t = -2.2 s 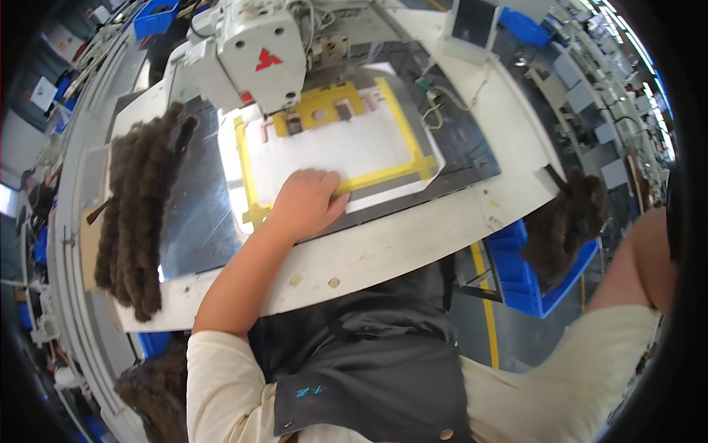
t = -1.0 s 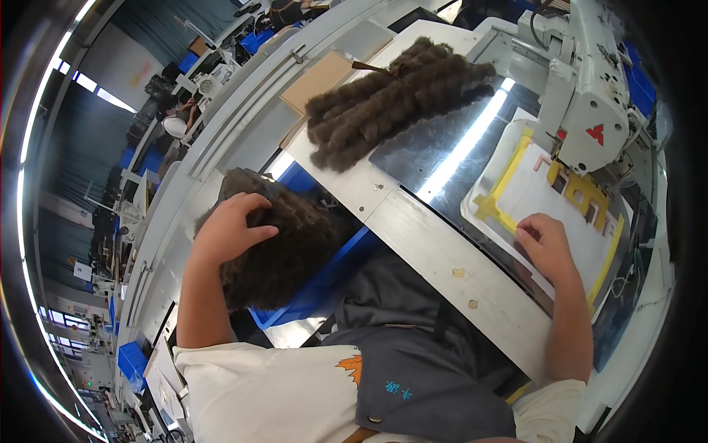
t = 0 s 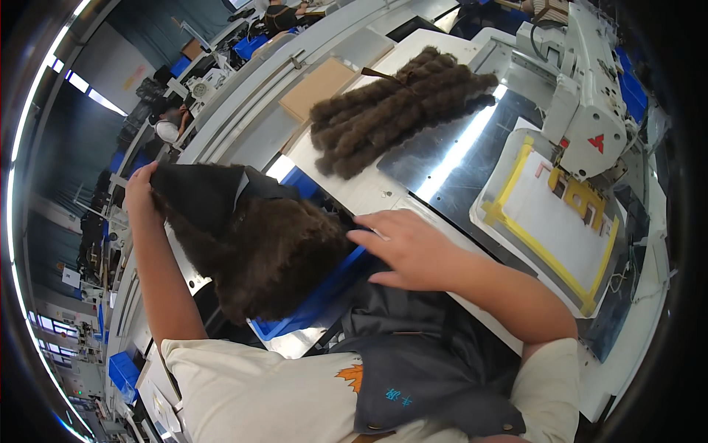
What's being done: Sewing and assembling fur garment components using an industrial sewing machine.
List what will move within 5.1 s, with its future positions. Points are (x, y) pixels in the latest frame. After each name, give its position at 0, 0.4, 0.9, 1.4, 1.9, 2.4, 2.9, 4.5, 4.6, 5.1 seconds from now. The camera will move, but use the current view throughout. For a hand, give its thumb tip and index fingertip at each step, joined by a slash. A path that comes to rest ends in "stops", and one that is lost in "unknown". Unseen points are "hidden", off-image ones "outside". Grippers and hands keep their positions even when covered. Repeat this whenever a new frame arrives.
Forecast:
brown fur panel with black straps: (201, 213) (171, 207) (193, 90) (550, 282) (546, 300) (550, 269) (553, 270) (539, 282) stops
left hand: (150, 161)/(155, 162) (126, 156)/(130, 159) (185, 45)/(195, 40) (516, 350)/(526, 334) (535, 251)/(529, 231) (536, 224)/(552, 206) (527, 224)/(549, 201) (527, 209)/(534, 191) (529, 192)/(529, 176) (526, 180)/(529, 161)
right hand: (377, 276)/(357, 237) (290, 279)/(256, 255) (319, 225)/(308, 198) (556, 276)/(554, 256) (564, 300)/(571, 277) (575, 281)/(584, 249) (576, 277)/(584, 246) (565, 249)/(566, 232) (557, 242)/(556, 225) (576, 241)/(585, 214)

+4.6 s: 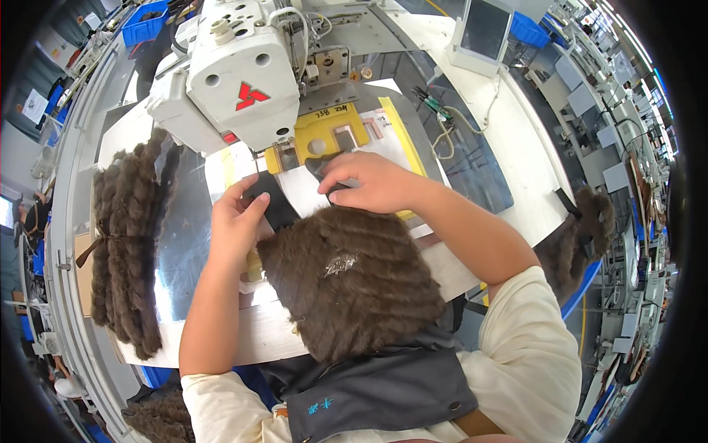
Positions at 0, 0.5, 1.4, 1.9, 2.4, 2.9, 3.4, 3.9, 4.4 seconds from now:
brown fur panel with black straps: (350, 279) (350, 275) (347, 232) (349, 229) (342, 215) (342, 195) (344, 190) (334, 192) (324, 203)
left hand: (266, 197)/(257, 177) (259, 183)/(248, 161) (238, 152)/(227, 139) (279, 223)/(261, 199) (265, 197)/(263, 180) (265, 188)/(256, 171) (257, 196)/(257, 184) (268, 194)/(260, 179) (270, 191)/(263, 172)
right hand: (338, 203)/(321, 189) (353, 181)/(340, 145) (362, 104)/(370, 84) (396, 182)/(395, 160) (378, 161)/(375, 146) (378, 150)/(373, 126) (373, 165)/(370, 142) (383, 154)/(377, 136) (385, 148)/(378, 132)

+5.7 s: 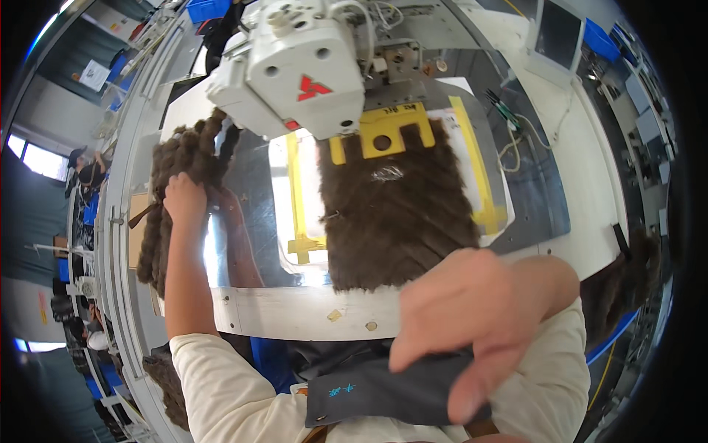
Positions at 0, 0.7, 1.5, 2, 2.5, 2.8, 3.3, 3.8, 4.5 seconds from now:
long brown fur strip: (190, 172) (112, 171) (213, 201) (381, 171) (405, 204) (409, 217) (406, 217) (386, 203) (395, 245)
left hand: (198, 184)/(187, 180) (123, 161)/(120, 156) (141, 191)/(183, 174) (305, 168)/(308, 138) (351, 232)/(342, 175) (369, 251)/(348, 207) (373, 222)/(354, 198) (343, 179)/(341, 156) (382, 203)/(366, 205)
right hand: (432, 405)/(404, 355) (375, 432)/(405, 376) (351, 274)/(333, 211) (454, 192)/(451, 167) (429, 218)/(438, 206) (434, 230)/(438, 217) (391, 238)/(409, 221) (376, 228)/(408, 224) (378, 172)/(387, 163)

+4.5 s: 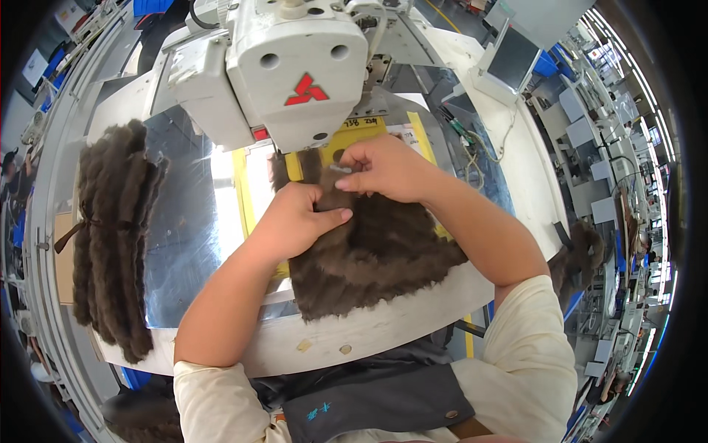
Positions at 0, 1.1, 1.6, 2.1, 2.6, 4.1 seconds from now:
long brown fur strip: (360, 264) (355, 241) (356, 242) (356, 244) (363, 236) (352, 236)
left hand: (340, 221)/(322, 224) (292, 193)/(305, 173) (297, 191)/(306, 175) (296, 193)/(306, 176) (295, 196)/(304, 177) (288, 205)/(302, 172)
right hand: (340, 189)/(345, 179) (315, 160)/(320, 145) (321, 156)/(322, 147) (317, 153)/(321, 145) (342, 186)/(319, 170) (339, 186)/(331, 179)

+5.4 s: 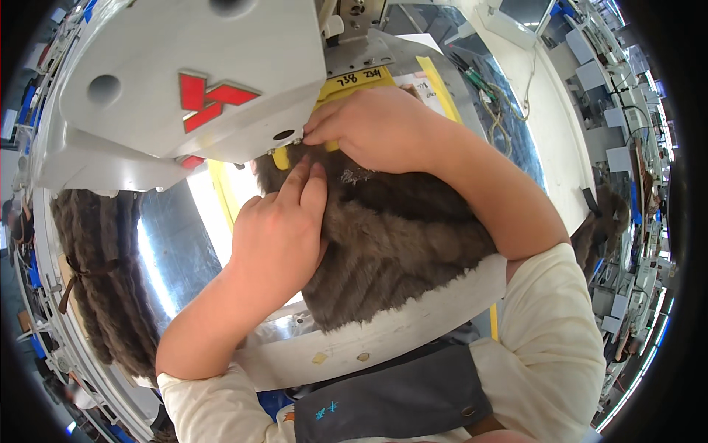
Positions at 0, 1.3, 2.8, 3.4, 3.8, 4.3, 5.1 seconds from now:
long brown fur strip: (387, 235) (384, 217) (378, 257) (368, 248) (383, 247) (268, 337) (306, 333)
left hand: (307, 225)/(312, 171) (306, 223)/(293, 171) (308, 257)/(304, 197) (309, 253)/(297, 192) (320, 249)/(325, 191) (299, 352)/(294, 353) (346, 381)/(360, 369)
right hand: (342, 138)/(314, 138) (345, 152)/(312, 147) (349, 188)/(335, 183) (384, 268)/(382, 224) (447, 289)/(456, 260) (409, 342)/(396, 315) (357, 334)/(366, 333)

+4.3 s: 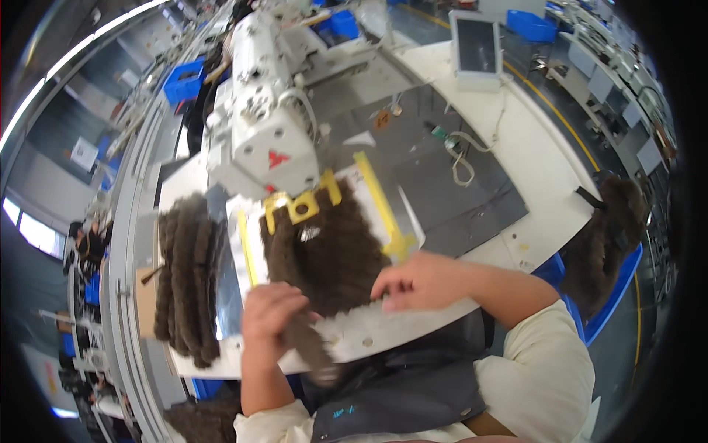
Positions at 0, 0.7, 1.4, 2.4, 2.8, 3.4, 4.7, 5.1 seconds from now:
long brown fur strip: (290, 290) (315, 299) (316, 281) (346, 279) (336, 268) (321, 265) (331, 260) (334, 262)
left hand: (309, 314)/(301, 299) (338, 345)/(345, 326) (382, 339)/(383, 308) (375, 298)/(370, 277) (359, 283)/(346, 272) (359, 273)/(352, 269) (318, 224)/(326, 212) (319, 226)/(327, 214)
right hand: (383, 310)/(381, 298) (348, 303)/(366, 321) (391, 337)/(408, 335) (399, 297)/(402, 276) (370, 288)/(368, 259) (364, 267)/(366, 252) (332, 197)/(338, 186) (336, 193)/(340, 186)

